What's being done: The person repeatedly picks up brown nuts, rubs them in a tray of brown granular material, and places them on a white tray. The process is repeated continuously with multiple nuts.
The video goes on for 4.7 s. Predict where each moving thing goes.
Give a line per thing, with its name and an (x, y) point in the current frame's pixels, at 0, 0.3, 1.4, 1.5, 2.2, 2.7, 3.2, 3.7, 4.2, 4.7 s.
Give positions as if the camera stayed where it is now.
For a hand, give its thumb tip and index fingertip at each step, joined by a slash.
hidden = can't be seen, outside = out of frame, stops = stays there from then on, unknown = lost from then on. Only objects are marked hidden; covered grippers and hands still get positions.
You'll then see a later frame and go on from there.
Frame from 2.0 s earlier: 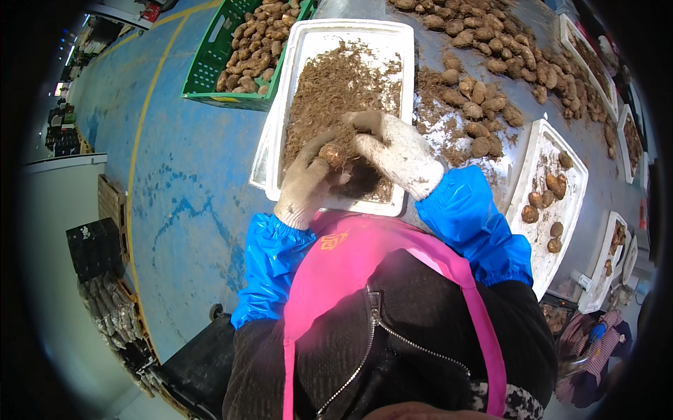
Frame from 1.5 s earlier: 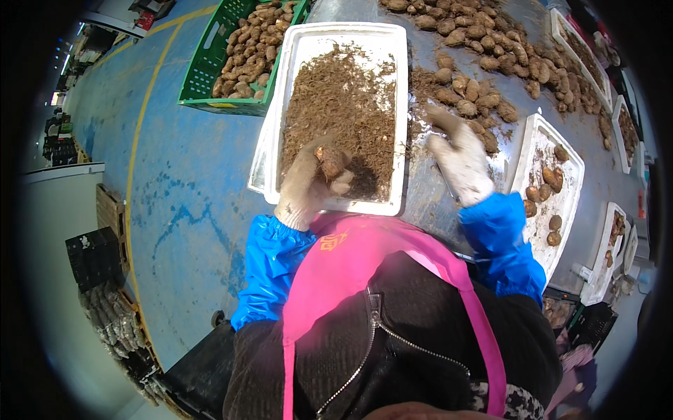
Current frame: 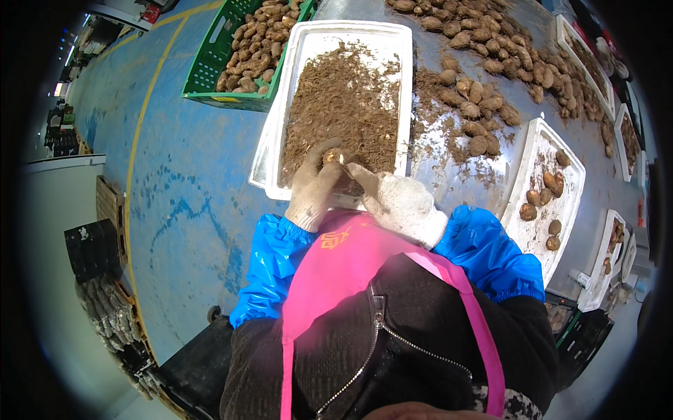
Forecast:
left hand: (338, 162)/(334, 142) (335, 164)/(330, 142) (330, 166)/(324, 136) (329, 166)/(323, 136) (328, 166)/(322, 139) (329, 164)/(324, 140) (316, 153)/(321, 139) (341, 174)/(341, 145) (347, 183)/(333, 138) (349, 182)/(330, 134)
right hand: (370, 196)/(360, 166) (367, 192)/(358, 158) (365, 196)/(351, 159) (363, 198)/(348, 164) (362, 201)/(350, 165) (362, 199)/(349, 160) (401, 185)/(387, 156) (405, 162)/(400, 135) (366, 147)/(373, 151) (366, 146)/(369, 137)

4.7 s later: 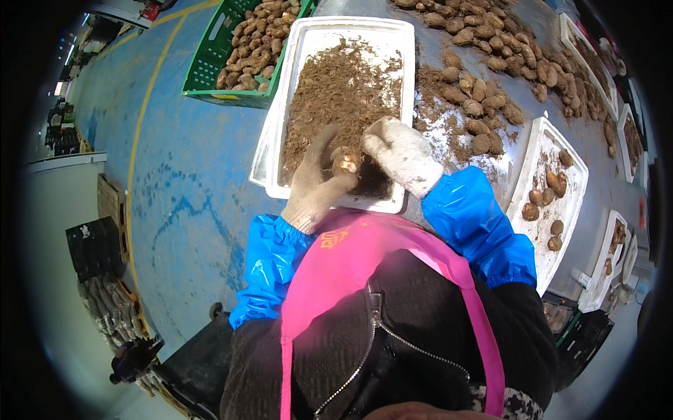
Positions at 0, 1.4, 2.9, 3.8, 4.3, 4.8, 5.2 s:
brown taro root: (345, 161) (339, 162) (336, 164) (337, 162) (334, 160) stops
left hand: (350, 181)/(331, 132) (347, 180)/(333, 134) (350, 187)/(327, 127) (325, 162)/(338, 139) (322, 160)/(334, 136) (336, 170)/(329, 144) (334, 167)/(324, 141)
right hand: (367, 144)/(370, 135) (363, 145)/(361, 141) (353, 170)/(345, 153) (345, 166)/(338, 143) (348, 155)/(343, 142) (347, 148)/(346, 136) (346, 150)/(350, 138)

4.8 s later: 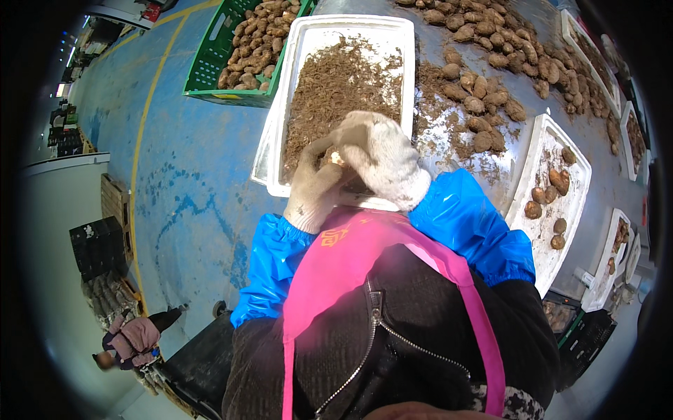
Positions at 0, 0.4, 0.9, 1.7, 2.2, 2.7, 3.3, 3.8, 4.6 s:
brown taro root: (335, 157) (331, 155) (334, 152) (334, 148) (337, 153) (340, 154) (337, 159) (348, 164) (347, 159)
left hand: (337, 168)/(330, 142) (335, 165)/(325, 139) (330, 159)/(335, 133) (328, 159)/(328, 132) (337, 163)/(332, 135) (346, 170)/(322, 125) (347, 177)/(323, 124) (349, 182)/(331, 124) (330, 156)/(344, 144)
right hand: (347, 146)/(347, 135) (346, 148)/(350, 136) (347, 159)/(344, 136) (352, 155)/(348, 130) (367, 143)/(357, 124) (359, 147)/(351, 136) (343, 159)/(341, 139) (358, 139)/(361, 130) (347, 175)/(339, 139)

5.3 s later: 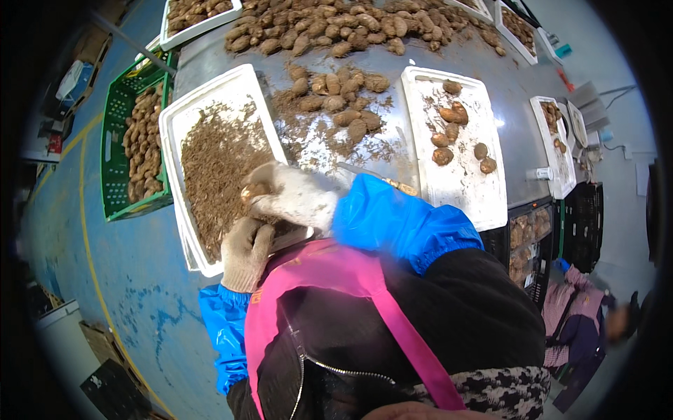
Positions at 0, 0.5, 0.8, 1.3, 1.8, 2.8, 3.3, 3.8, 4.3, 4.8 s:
brown taro root: (253, 192) (379, 143) (440, 125) stops
oblong brown taro root: (346, 118) (346, 118) (343, 119) (301, 125) (234, 200) (231, 208) (260, 206) (232, 198) (226, 217) (218, 223)
left hand: (263, 228)/(260, 228) (243, 227)/(245, 220) (252, 231)/(254, 222) (264, 218)/(265, 204) (255, 202)/(237, 177) (251, 202)/(257, 192) (283, 201)/(278, 191) (262, 193)/(255, 180) (263, 209)/(251, 185) (243, 224)/(218, 189)
right hand: (255, 200)/(256, 187) (429, 117)/(440, 114) (350, 129)/(351, 106) (304, 139)/(295, 128) (254, 165)/(246, 164) (240, 183)/(227, 183) (226, 159)/(243, 176) (243, 161)/(231, 164) (246, 156)/(243, 156) (242, 195)/(230, 191)

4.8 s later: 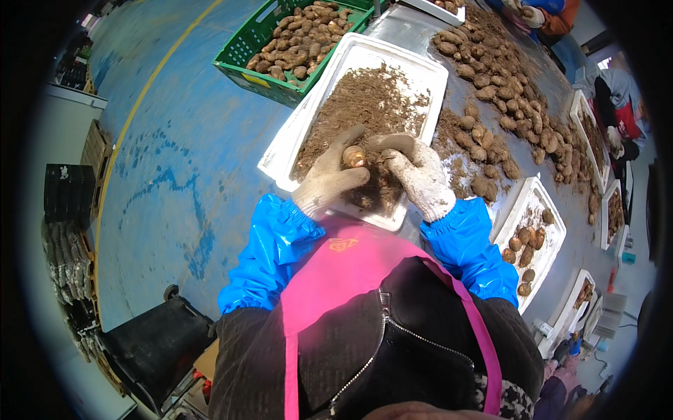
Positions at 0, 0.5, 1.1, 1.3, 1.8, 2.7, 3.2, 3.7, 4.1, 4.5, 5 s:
oblong brown taro root: (354, 157) (366, 171) (362, 166) (360, 165) (361, 168) (358, 152) (356, 162) (359, 160) (361, 158) (362, 162) (369, 162)
left hand: (365, 176)/(359, 131) (375, 188)/(369, 147) (364, 180)/(360, 142) (362, 184)/(354, 137) (362, 172)/(358, 134) (377, 171)/(369, 142) (349, 147)/(371, 141) (355, 155)/(365, 137) (365, 173)/(349, 129) (362, 181)/(353, 134) (355, 159)/(361, 139)
right hand: (386, 156)/(377, 145) (372, 147)/(383, 147) (385, 157)/(382, 147) (389, 158)/(385, 144) (374, 161)/(367, 149) (401, 148)/(400, 146) (368, 162)/(365, 144) (366, 164)/(363, 147) (387, 149)/(386, 139) (398, 132)/(401, 130) (394, 143)/(394, 136)

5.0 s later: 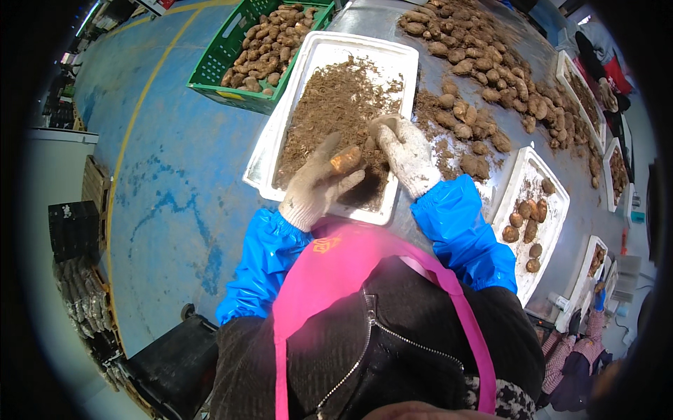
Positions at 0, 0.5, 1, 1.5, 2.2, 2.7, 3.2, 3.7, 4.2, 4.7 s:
oblong brown taro root: (346, 160) (344, 160) (354, 152) (365, 145) (406, 141) (482, 162) (530, 179) stops
brown taro root: hidden hidden hidden hidden hidden hidden hidden (453, 115) (366, 154) (358, 167)
left hand: (329, 158)/(336, 137) (324, 152)/(342, 144) (324, 153)/(332, 147) (362, 172)/(358, 170) (353, 171)/(353, 171) (340, 177)/(341, 178) (337, 181)/(343, 174) (342, 182)/(345, 174) (355, 179)/(359, 144) (353, 182)/(355, 148)
right hand: (367, 136)/(369, 128) (383, 133)/(378, 126) (351, 170)/(352, 135) (369, 151)/(365, 135) (414, 146)/(409, 141) (538, 181)/(542, 183) (453, 114)/(472, 112) (449, 126)/(454, 121) (366, 163)/(363, 130) (368, 170)/(360, 171)

